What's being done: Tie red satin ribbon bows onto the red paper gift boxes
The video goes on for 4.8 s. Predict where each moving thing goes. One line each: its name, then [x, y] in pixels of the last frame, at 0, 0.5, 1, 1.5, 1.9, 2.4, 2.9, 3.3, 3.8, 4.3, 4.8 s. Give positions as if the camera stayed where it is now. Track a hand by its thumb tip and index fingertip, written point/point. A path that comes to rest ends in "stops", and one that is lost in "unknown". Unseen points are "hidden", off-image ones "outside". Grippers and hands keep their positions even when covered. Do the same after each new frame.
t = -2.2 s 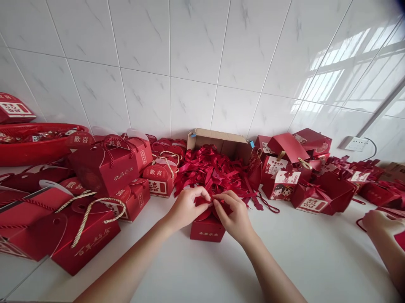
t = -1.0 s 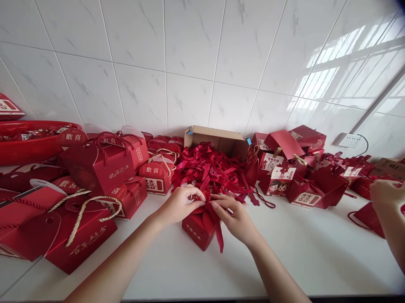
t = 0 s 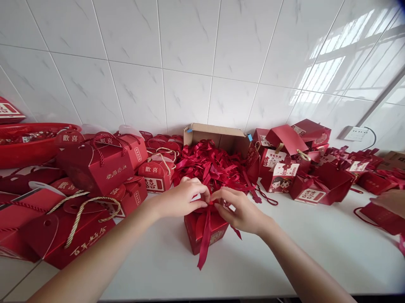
left hand: [206, 204]/[208, 206] [206, 204]/[203, 207] [202, 210]/[202, 210] [204, 209]/[198, 210] [204, 207]/[199, 211] [200, 205]/[198, 211] [205, 205]/[198, 214] [210, 206]/[197, 210] [212, 210]/[191, 208] [214, 203]/[193, 207] [215, 208]/[194, 209]
right hand: [220, 207]/[207, 205] [219, 212]/[203, 220] [219, 211]/[205, 222] [220, 209]/[204, 221] [220, 208]/[204, 221] [219, 209]/[204, 222] [218, 210]/[202, 221] [218, 209]/[203, 224] [219, 202]/[222, 206] [219, 202]/[223, 204] [223, 198]/[230, 199]

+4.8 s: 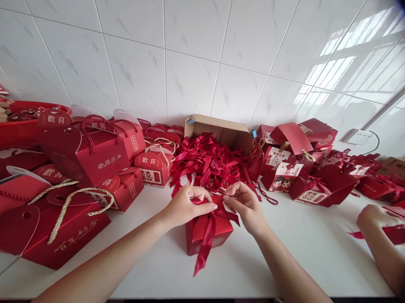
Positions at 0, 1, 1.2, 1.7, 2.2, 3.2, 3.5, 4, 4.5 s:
left hand: [217, 207]/[194, 206] [215, 209]/[211, 211] [215, 207]/[210, 210] [214, 208]/[207, 212] [215, 210]/[201, 214] [215, 214]/[194, 209] [214, 210]/[197, 214] [214, 214]/[192, 211] [213, 206]/[198, 215]
right hand: [225, 197]/[233, 197] [227, 215]/[241, 230] [225, 226]/[239, 247] [207, 245]/[215, 271] [235, 258]/[235, 258] [227, 199]/[233, 212] [226, 203]/[232, 216] [228, 201]/[231, 213] [229, 199]/[234, 211]

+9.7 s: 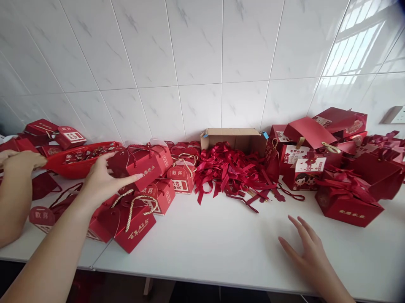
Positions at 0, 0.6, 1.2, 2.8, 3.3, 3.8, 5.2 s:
red gift box with red cord handles: [136, 167] [215, 207] [215, 205] stops
red satin ribbon: hidden hidden hidden [294, 152] [250, 178] [231, 179] [229, 181]
left hand: [141, 173]/[114, 153] [210, 222]/[204, 185] [206, 184]/[203, 179] [205, 186]/[209, 189] [207, 191]/[208, 180] [216, 197]/[217, 191] [217, 190]/[219, 194]
right hand: [284, 235]/[288, 217] [279, 225]/[276, 214] [260, 166]/[256, 167] [320, 123]/[305, 129] [254, 164]/[257, 176] [232, 172]/[248, 179] [228, 177]/[245, 181]

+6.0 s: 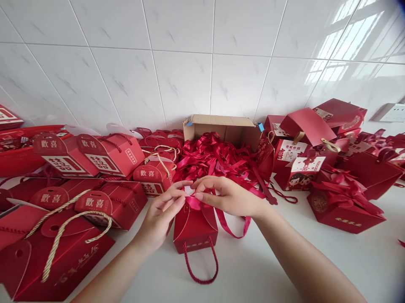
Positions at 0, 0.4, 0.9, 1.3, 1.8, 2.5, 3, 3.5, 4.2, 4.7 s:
red gift box with red cord handles: [196, 225] [196, 224] [196, 224] [196, 224] [197, 224] [197, 225] [198, 235] [200, 238] [201, 237] [203, 234]
red satin ribbon: [218, 212] [219, 212] [224, 181] [252, 174] [238, 193] [221, 216] [217, 230] [217, 234] [213, 226] [206, 221]
left hand: [184, 197]/[187, 201] [186, 201]/[189, 198] [193, 210]/[193, 208] [195, 211]/[193, 208] [197, 212]/[198, 207] [178, 208]/[181, 201] [183, 217]/[188, 196] [179, 207]/[184, 204] [185, 203]/[181, 211] [170, 210]/[168, 209]
right hand: [197, 198]/[196, 205] [198, 201]/[198, 207] [229, 166]/[229, 174] [289, 142]/[285, 149] unknown

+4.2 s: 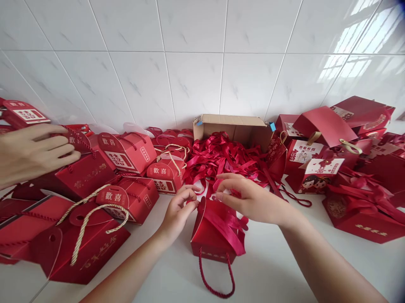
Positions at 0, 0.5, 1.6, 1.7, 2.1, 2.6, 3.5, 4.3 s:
red gift box with red cord handles: [214, 233] [215, 231] [210, 223] [210, 222] [213, 221] [214, 221] [215, 221] [213, 218]
red satin ribbon: [225, 224] [217, 219] [231, 207] [231, 204] [228, 207] [228, 208] [223, 206] [220, 205]
left hand: [196, 200]/[193, 207] [181, 206]/[179, 205] [198, 195]/[189, 205] [195, 197]/[186, 206] [184, 202]/[177, 206] [187, 196]/[174, 202] unknown
right hand: [218, 195]/[222, 206] [247, 220]/[243, 217] [247, 211]/[246, 211] [251, 211]/[249, 209] [262, 214]/[263, 212] [272, 224]/[263, 215] [244, 214]/[257, 211] [237, 207]/[252, 203]

